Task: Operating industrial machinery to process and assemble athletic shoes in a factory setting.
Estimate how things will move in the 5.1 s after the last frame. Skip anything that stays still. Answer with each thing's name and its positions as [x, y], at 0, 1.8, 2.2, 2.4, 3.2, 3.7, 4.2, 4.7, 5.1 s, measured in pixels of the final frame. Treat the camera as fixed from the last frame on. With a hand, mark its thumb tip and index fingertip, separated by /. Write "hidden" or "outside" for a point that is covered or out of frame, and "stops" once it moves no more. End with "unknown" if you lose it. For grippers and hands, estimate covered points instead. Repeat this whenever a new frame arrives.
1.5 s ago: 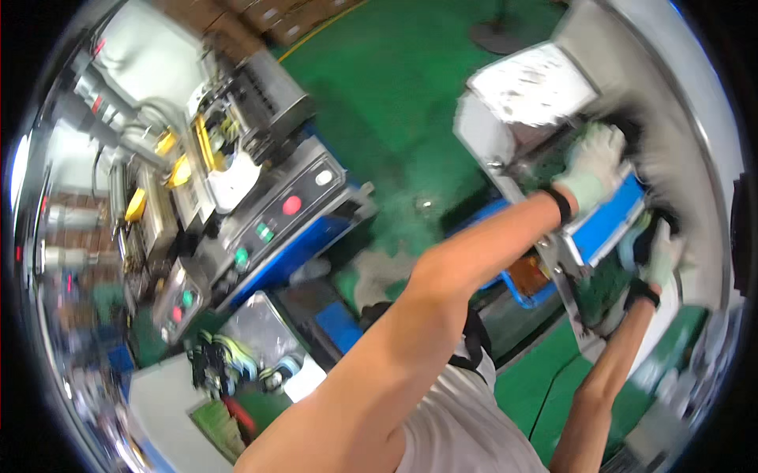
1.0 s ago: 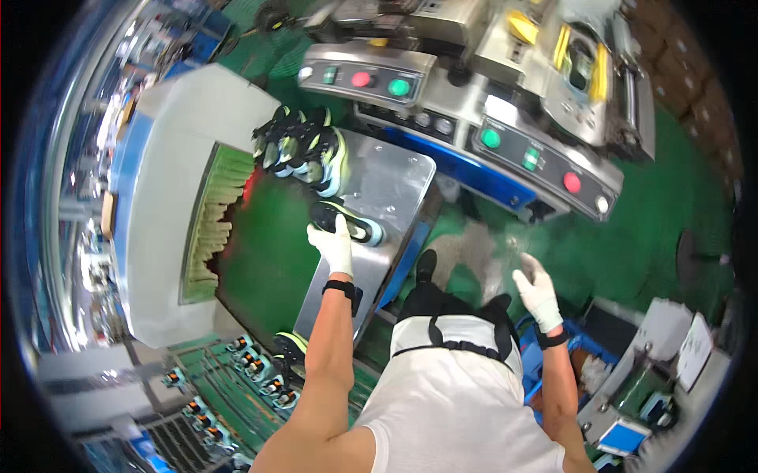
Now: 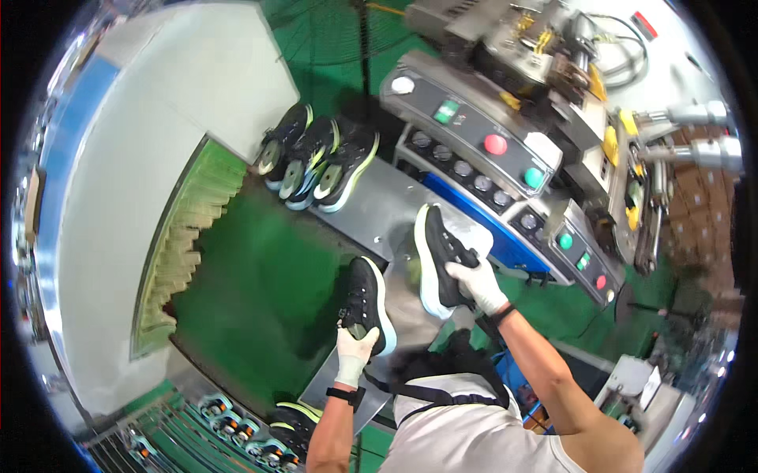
black sneaker with lime and blue sole: hidden hidden hidden [192, 214] [344, 320] [417, 324] [413, 333] stops
left hand: [376, 329]/[355, 315] [420, 312]/[418, 302] [222, 243]/[214, 227] [193, 199]/[191, 200] [348, 317]/[326, 320] [407, 350]/[401, 319] [399, 329]/[410, 319] stops
right hand: [449, 267]/[450, 254] [531, 331]/[534, 313] [392, 255]/[395, 222] [385, 240]/[386, 208] [403, 264]/[406, 237] [454, 361]/[458, 318] [424, 349]/[425, 316] [431, 345]/[433, 311] [423, 352]/[428, 321]

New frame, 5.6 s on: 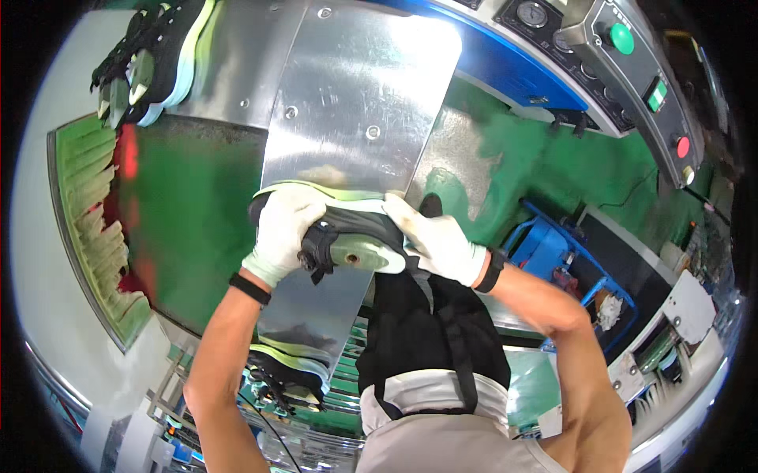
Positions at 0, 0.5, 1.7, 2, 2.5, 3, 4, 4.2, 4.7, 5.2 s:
black sneaker with lime and blue sole: hidden hidden hidden hidden hidden [287, 148] [313, 139] [233, 73] [221, 100] [206, 87]
black sneaker with lime and blue sole: hidden hidden hidden hidden hidden hidden hidden hidden [141, 277] [317, 247]

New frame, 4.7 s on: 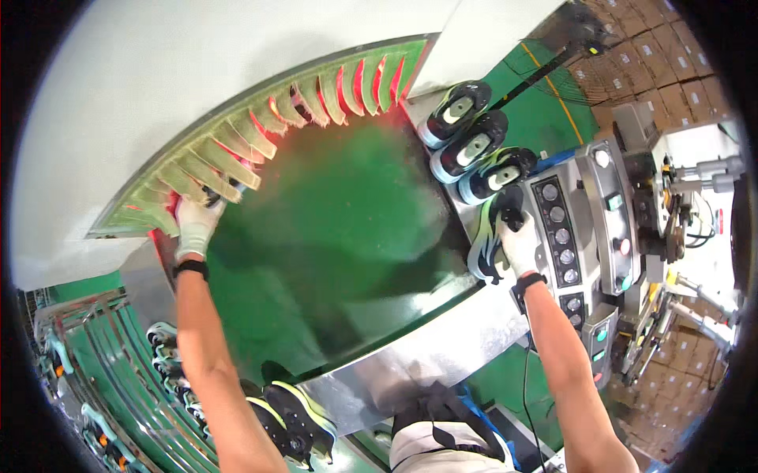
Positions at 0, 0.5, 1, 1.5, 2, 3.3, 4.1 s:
black sneaker with lime and blue sole: [495, 233] [518, 234] stops
black sneaker with lime and blue sole: [216, 192] [472, 357] [480, 367] [480, 365] [478, 365] [477, 366] [617, 400]
left hand: [226, 199]/[208, 182] [460, 378]/[475, 355] [468, 374]/[482, 360] [470, 375]/[485, 358] [460, 380]/[484, 356] [466, 377]/[492, 361] [644, 394]/[656, 390]
right hand: [500, 219]/[517, 210] [493, 394]/[510, 347] [477, 383]/[491, 347] [477, 372]/[493, 345] [486, 366]/[480, 349] [489, 366]/[482, 340] [608, 415]/[617, 396]

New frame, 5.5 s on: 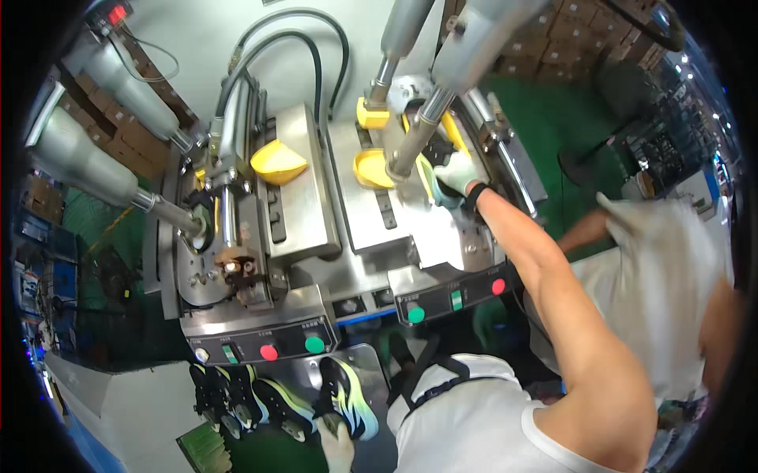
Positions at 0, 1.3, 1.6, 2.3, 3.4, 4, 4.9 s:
black sneaker with lime and blue sole: [284, 408] [260, 420] [287, 427] [579, 386] hidden hidden hidden
black sneaker with lime and blue sole: [436, 160] hidden [414, 165] stops
black sneaker with lime and blue sole: [347, 399] [323, 390] [327, 403] [603, 395] hidden hidden hidden
black sneaker with lime and blue sole: hidden hidden hidden hidden hidden [221, 459] [361, 461]
left hand: [340, 426]/[318, 417] [310, 421]/[280, 426] [308, 434]/[289, 431] [535, 392]/[532, 377] [345, 436]/[335, 433] [211, 454]/[205, 457] [351, 468]/[354, 472]
right hand: [432, 170]/[442, 162] [348, 411]/[346, 377] [343, 412]/[344, 393] [583, 408]/[587, 395] [481, 373]/[474, 353] [354, 389]/[338, 375] [357, 411]/[347, 393]

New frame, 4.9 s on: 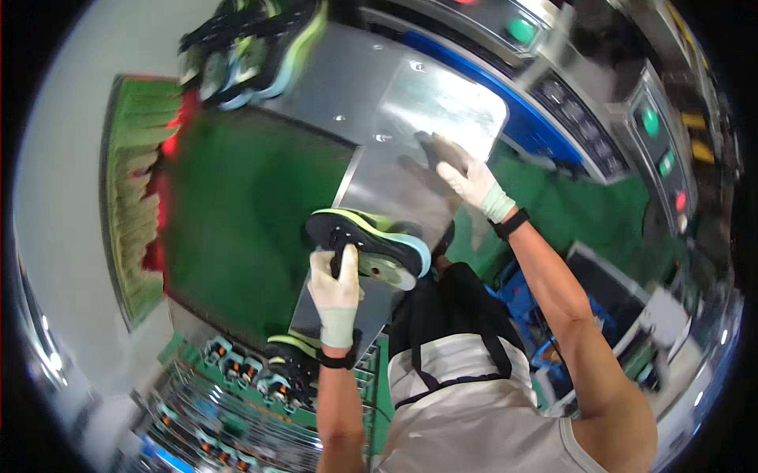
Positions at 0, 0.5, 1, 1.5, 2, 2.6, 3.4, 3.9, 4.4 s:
black sneaker with lime and blue sole: [370, 246] [433, 250] [424, 250] [424, 244] [427, 247] [421, 248] [420, 236] [523, 150] [672, 96]
left hand: [348, 246]/[340, 256] [422, 278]/[431, 226] [409, 251]/[422, 235] [411, 248]/[425, 230] [411, 248]/[423, 234] [404, 248]/[418, 232] [415, 250]/[419, 227] [551, 143]/[553, 85] unknown
right hand: [436, 168]/[436, 139] [456, 269]/[452, 218] [458, 268]/[445, 223] [461, 264]/[432, 215] [454, 262]/[448, 216] [456, 246]/[441, 253] [487, 244]/[491, 202] [530, 197]/[516, 131] [693, 159]/[672, 105]

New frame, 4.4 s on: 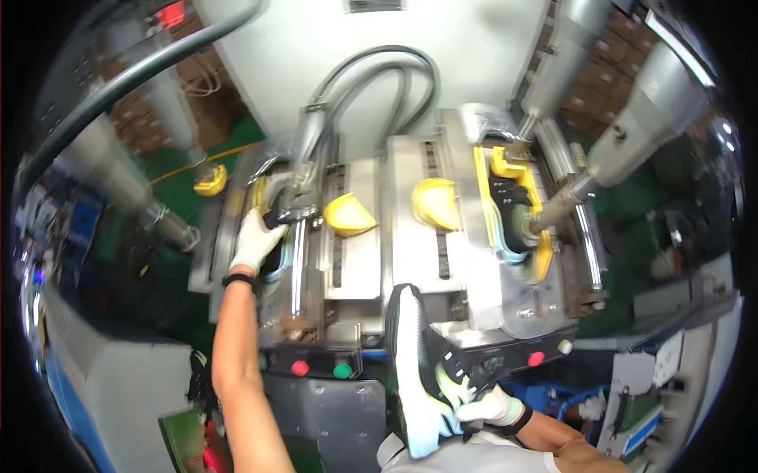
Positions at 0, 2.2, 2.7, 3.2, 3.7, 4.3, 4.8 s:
black sneaker with lime and blue sole: [278, 233] [349, 432] [356, 435] [329, 429] [314, 415] stops
black sneaker with lime and blue sole: hidden hidden hidden [256, 470] outside stops
left hand: [284, 226]/[262, 211] outside outside outside outside stops
right hand: [451, 415]/[435, 370] [347, 434]/[340, 418] [353, 436]/[345, 421] [328, 432]/[314, 414] [423, 449]/[420, 432] outside/[380, 460] [402, 461]/[378, 460]

